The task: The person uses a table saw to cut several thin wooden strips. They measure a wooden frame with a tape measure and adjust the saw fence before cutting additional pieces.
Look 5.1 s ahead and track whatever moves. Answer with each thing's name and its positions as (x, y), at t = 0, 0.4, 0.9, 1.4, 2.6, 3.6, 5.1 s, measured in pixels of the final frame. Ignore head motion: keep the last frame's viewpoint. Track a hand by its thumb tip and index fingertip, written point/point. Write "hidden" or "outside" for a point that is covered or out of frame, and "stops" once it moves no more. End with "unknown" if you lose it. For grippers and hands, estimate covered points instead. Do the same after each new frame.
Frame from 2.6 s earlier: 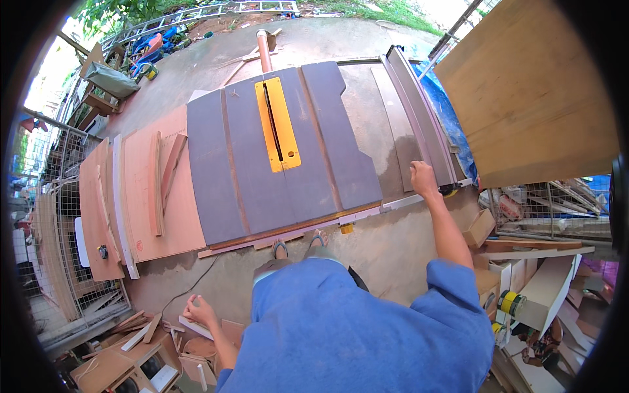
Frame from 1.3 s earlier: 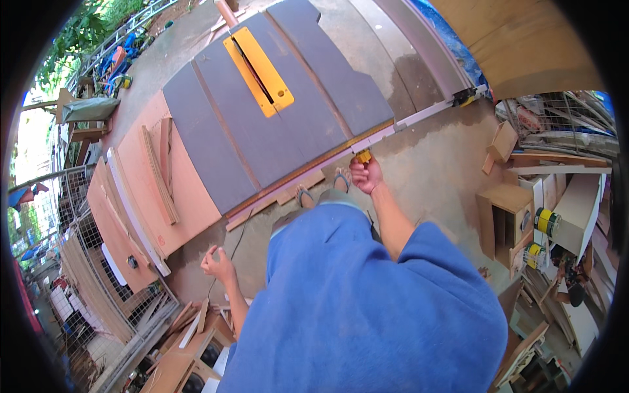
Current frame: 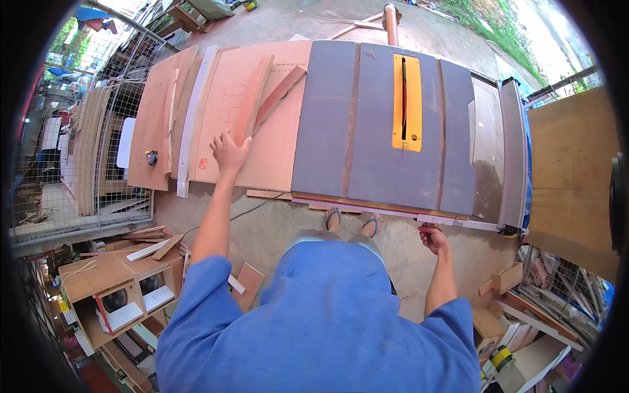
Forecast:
black and grey tape measure with yellow blade: (151, 157) (151, 157) (151, 157) (146, 158) (249, 304) (259, 264) (481, 174)
short reddish plywood strip: (253, 100) (261, 97) (226, 112) (216, 130) stops
aluminium table saw rip fence: (513, 155) (513, 155) (513, 155) (513, 155) hidden (492, 149) (502, 158)
left hand: (247, 141)/(229, 132) (252, 137)/(237, 128) (218, 147)/(202, 137) (160, 159)/(154, 144) (236, 299)/(244, 292) (247, 252)/(255, 250) (491, 156)/(479, 164)
right hand: (419, 228)/(418, 228) (423, 228)/(427, 226) (427, 224)/(428, 227) (422, 215)/(425, 216) (329, 199)/(329, 193) (417, 221)/(423, 222) (405, 223)/(405, 224)

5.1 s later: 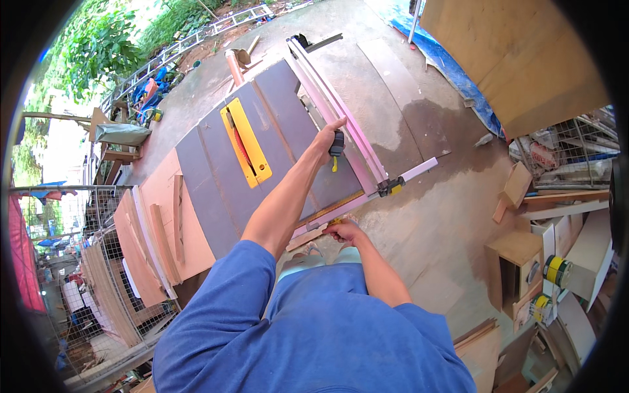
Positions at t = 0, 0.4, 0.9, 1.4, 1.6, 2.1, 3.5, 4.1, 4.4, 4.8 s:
black and grey tape measure with yellow blade: (336, 145) (341, 144) (295, 254) (262, 339) (259, 381) outside outside outside stops
aluminium table saw rip fence: (341, 113) (336, 110) (307, 126) hidden hidden hidden hidden hidden hidden hidden
left hand: (345, 116)/(342, 133) (349, 116)/(349, 132) (294, 241)/(286, 232) (258, 340)/(249, 330) (256, 383)/(256, 377) outside outside outside stops
right hand: (323, 231)/(326, 231) (328, 230)/(334, 224) (326, 245)/(330, 248) (250, 337)/(254, 336) (229, 371)/(229, 369) outside outside outside outside outside

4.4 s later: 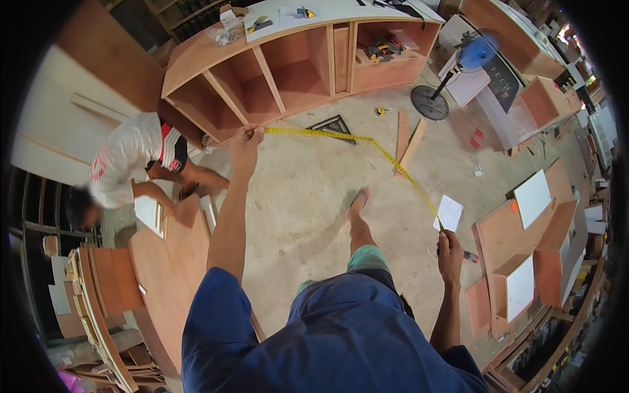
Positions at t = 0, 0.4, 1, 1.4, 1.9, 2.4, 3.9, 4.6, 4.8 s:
black and grey tape measure with yellow blade: (442, 244) (405, 99) (349, 75) (341, 80) (354, 73) (359, 70) (355, 67) stops
left hand: (261, 128)/(259, 124) (278, 64)/(280, 64) (260, 51)/(262, 50) (257, 52)/(260, 49) (251, 55)/(253, 49) (251, 54)/(253, 49) (253, 49)/(254, 46) stops
right hand: (442, 233)/(439, 234) (404, 105)/(405, 107) (350, 76)/(349, 81) (340, 70)/(339, 76) (347, 51)/(349, 61) (349, 49)/(352, 58) (349, 48)/(352, 55) stops

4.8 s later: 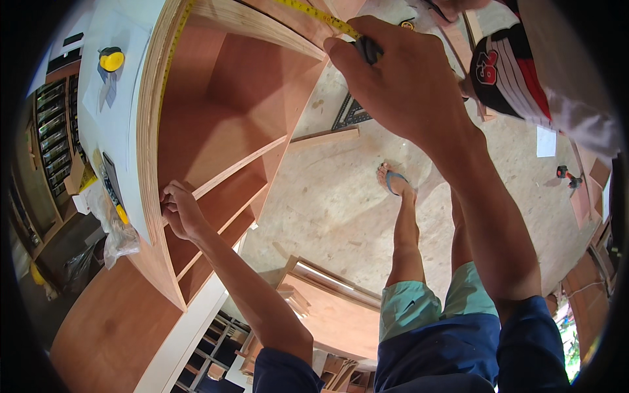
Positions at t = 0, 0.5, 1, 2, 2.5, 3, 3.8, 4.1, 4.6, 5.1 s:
black and grey tape measure with yellow blade: (369, 49) (360, 53) (361, 60) (357, 65) (392, 84) (399, 81) (401, 76) (443, 88) (496, 333) (479, 380)
left hand: (158, 203)/(155, 209) (158, 204)/(154, 209) (162, 203)/(157, 206) (162, 205)/(157, 203) (161, 213)/(156, 210) (160, 217)/(155, 211) (161, 218)/(158, 215) (172, 207)/(169, 203) (307, 218)/(307, 199) (493, 373)/(494, 370)
right hand: (339, 44)/(356, 37) (326, 47)/(351, 38) (340, 52)/(354, 45) (345, 56)/(360, 55) (358, 65)/(368, 45) (361, 67)/(373, 49) (365, 59)/(379, 47) (425, 80)/(428, 63) (487, 327)/(492, 314) (480, 385)/(484, 376)

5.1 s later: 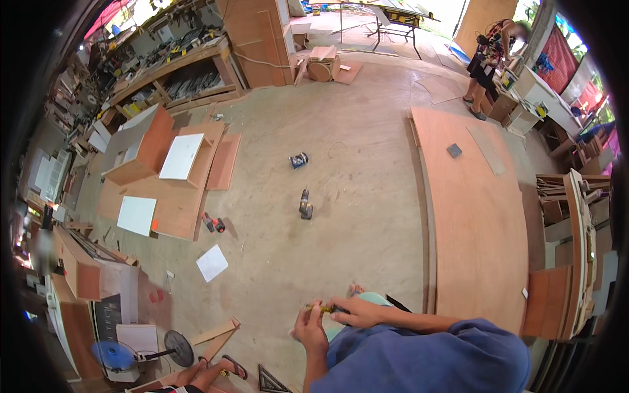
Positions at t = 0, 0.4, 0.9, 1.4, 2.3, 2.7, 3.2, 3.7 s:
black and grey tape measure with yellow blade: (339, 310) (357, 180) (404, 71) (401, 17) outside outside stops
left hand: (316, 307)/(316, 303) (346, 166)/(349, 162) (409, 74)/(408, 74) (404, 17)/(402, 20) outside/(406, 2) outside stops
right hand: (335, 317)/(330, 310) (348, 165)/(345, 168) (409, 67)/(405, 69) (431, 19)/(429, 20) (441, 10)/(441, 12) (445, 6)/(445, 7) stops

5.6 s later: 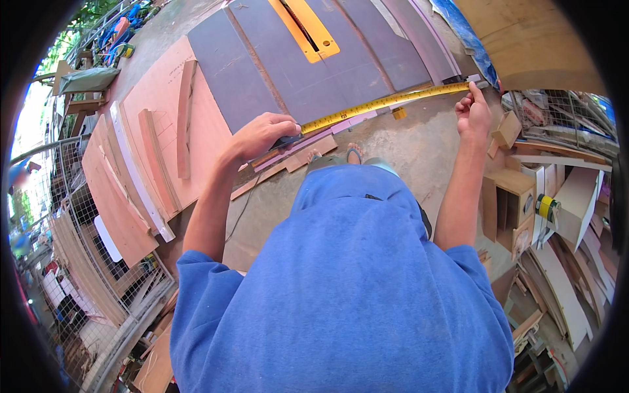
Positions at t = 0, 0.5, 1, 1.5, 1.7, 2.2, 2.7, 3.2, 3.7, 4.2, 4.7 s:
black and grey tape measure with yellow blade: (287, 138) (272, 138) (273, 85) (277, 71) (274, 72) (276, 70) (282, 65) (282, 56) (279, 53) stops
aluminium table saw rip fence: (426, 34) (426, 34) (426, 34) (426, 34) (426, 34) (429, 43) (435, 42) (438, 28) stops
left hand: (295, 127)/(294, 139) (282, 135)/(276, 137) (282, 89)/(275, 79) (286, 71)/(278, 61) (283, 74)/(275, 63) (286, 73)/(277, 61) (290, 69)/(282, 56) (294, 59)/(283, 48) stops
right hand: (471, 81)/(471, 88) (450, 78)/(446, 81) (396, 131)/(395, 135) (401, 137)/(418, 125) (392, 129)/(403, 119) (390, 124)/(392, 120) (391, 122)/(396, 119) stops

